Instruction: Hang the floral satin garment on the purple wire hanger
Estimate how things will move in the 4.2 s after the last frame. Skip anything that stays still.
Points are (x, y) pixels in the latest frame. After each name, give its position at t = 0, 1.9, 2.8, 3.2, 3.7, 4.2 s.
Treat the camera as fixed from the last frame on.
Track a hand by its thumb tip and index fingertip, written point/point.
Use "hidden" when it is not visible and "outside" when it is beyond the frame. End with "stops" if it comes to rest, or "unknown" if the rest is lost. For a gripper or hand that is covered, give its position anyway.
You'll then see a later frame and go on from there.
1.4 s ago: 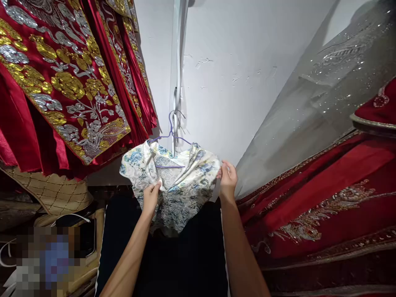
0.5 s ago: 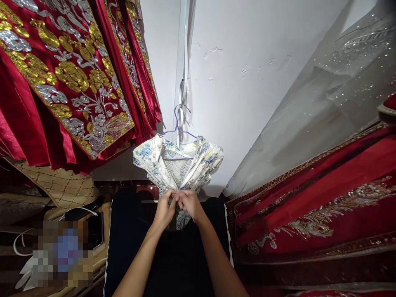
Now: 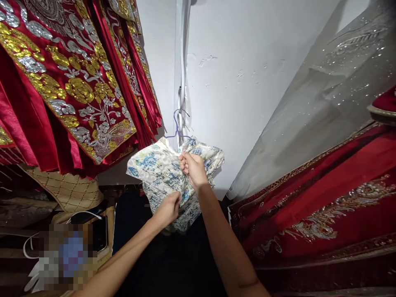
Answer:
floral satin garment: (173, 180) (193, 191) (172, 199) (172, 193) (171, 194) (181, 186)
purple wire hanger: (177, 139) (164, 145) (185, 147) (185, 147) (187, 148) (185, 141)
left hand: (177, 201)/(179, 204) (190, 185)/(192, 188) (149, 204)/(143, 204) (139, 167)/(140, 167) (155, 149)/(158, 144) (160, 149)/(160, 155)
right hand: (181, 149)/(180, 158) (194, 182)/(186, 191) (194, 173)/(187, 167) (198, 173)/(195, 169) (192, 174)/(190, 174) (222, 151)/(220, 142)

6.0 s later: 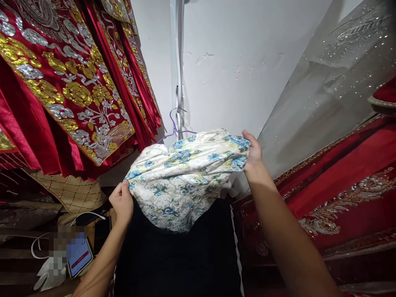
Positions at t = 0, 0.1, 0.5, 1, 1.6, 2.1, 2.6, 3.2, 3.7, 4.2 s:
floral satin garment: (183, 179) (185, 178) (192, 176) (183, 177) (183, 175) (152, 214) (191, 185) (185, 184) (171, 173) (175, 172)
purple wire hanger: (178, 134) (179, 134) (184, 135) (181, 131) (157, 127) (146, 180) (195, 143) (184, 147) (178, 144) (181, 142)
left hand: (129, 185)/(129, 198) (128, 186)/(128, 198) (146, 194)/(146, 202) (142, 185)/(144, 190) (159, 134)/(162, 130) (125, 205)/(132, 205) (129, 161)/(139, 161) (168, 176)/(163, 177) (176, 190)/(175, 185) (177, 179)/(179, 172)
right hand: (239, 131)/(229, 131) (238, 132)/(229, 132) (246, 132)/(233, 135) (239, 134)/(234, 135) (194, 148)/(185, 139) (198, 165)/(197, 147) (247, 154)/(243, 154) (229, 153)/(225, 155) (176, 185)/(179, 193) (176, 186)/(176, 199)

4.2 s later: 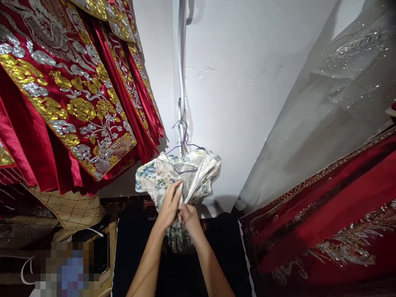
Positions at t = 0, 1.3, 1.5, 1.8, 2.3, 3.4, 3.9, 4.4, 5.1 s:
floral satin garment: (178, 186) (182, 190) (180, 189) (181, 189) (178, 195) (177, 189) (196, 200) (188, 235) (173, 212)
purple wire hanger: (184, 153) (183, 154) (183, 154) (183, 154) (183, 148) (181, 156) (175, 159) (183, 158) (183, 158)
left hand: (180, 194)/(182, 186) (185, 211)/(187, 212) (183, 212)/(185, 211) (182, 213)/(184, 214) (180, 215)/(181, 220) (134, 173)/(136, 174) (173, 195)/(175, 200) (183, 197)/(191, 196) (133, 192)/(140, 191)
right hand: (179, 201)/(179, 216) (188, 206)/(189, 211) (186, 209)/(186, 210) (186, 210)/(188, 214) (186, 162)/(190, 165) (189, 194)/(194, 200) (201, 213)/(203, 218) (189, 209)/(181, 212) (199, 181)/(197, 184)

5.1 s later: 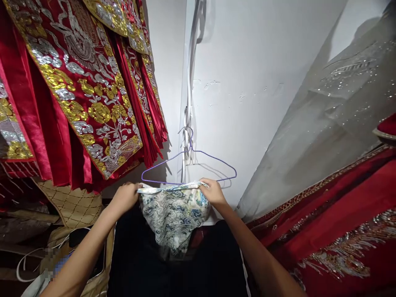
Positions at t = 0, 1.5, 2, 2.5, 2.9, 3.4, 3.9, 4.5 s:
floral satin garment: (174, 214) (191, 203) (201, 194) (160, 240) (155, 224) (186, 205) (186, 201) (169, 198)
purple wire hanger: (189, 165) (190, 154) (209, 138) (150, 207) (153, 182) (183, 165) (183, 162) (179, 159)
left hand: (136, 192)/(142, 192) (159, 162)/(153, 169) (174, 151)/(173, 142) (173, 170)/(177, 176) (167, 173)/(174, 170) (167, 198)/(160, 195) (168, 187)/(165, 190) (167, 206)/(167, 198)
right hand: (201, 186)/(198, 188) (240, 169)/(226, 171) (253, 167)/(244, 167) (204, 209)/(199, 191) (213, 165)/(211, 174) (238, 170)/(232, 169) (230, 174)/(229, 173) (177, 211)/(178, 224)

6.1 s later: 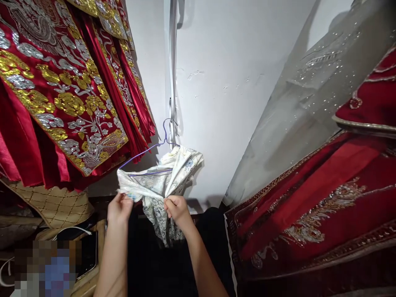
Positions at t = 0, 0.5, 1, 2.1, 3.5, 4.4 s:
floral satin garment: (166, 186) (185, 200) (175, 216) (166, 198) (172, 191) (169, 192)
purple wire hanger: (155, 155) (159, 153) (167, 155) (178, 157) (165, 145) (193, 151)
left hand: (125, 185)/(126, 187) (178, 197)/(180, 197) (166, 202)/(161, 206) (137, 168)/(142, 165) (152, 152)/(148, 153) (140, 159)/(149, 159)
right hand: (165, 202)/(165, 213) (185, 190)/(173, 196) (181, 193)/(180, 188) (189, 177)/(189, 181) (230, 155)/(206, 156) (204, 173)/(211, 157)

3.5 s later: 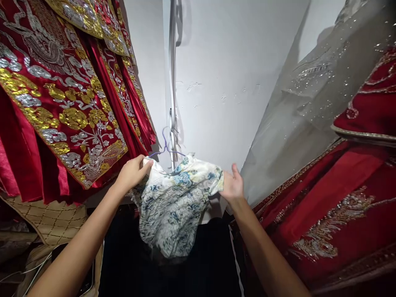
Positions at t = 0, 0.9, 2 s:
floral satin garment: (174, 200) (171, 202) (160, 190)
purple wire hanger: (166, 153) (194, 160) (174, 150)
left hand: (153, 161)/(150, 162) (141, 168)/(150, 167) (167, 202)/(170, 196)
right hand: (231, 162)/(207, 163) (206, 181)/(212, 165) (172, 203)/(173, 215)

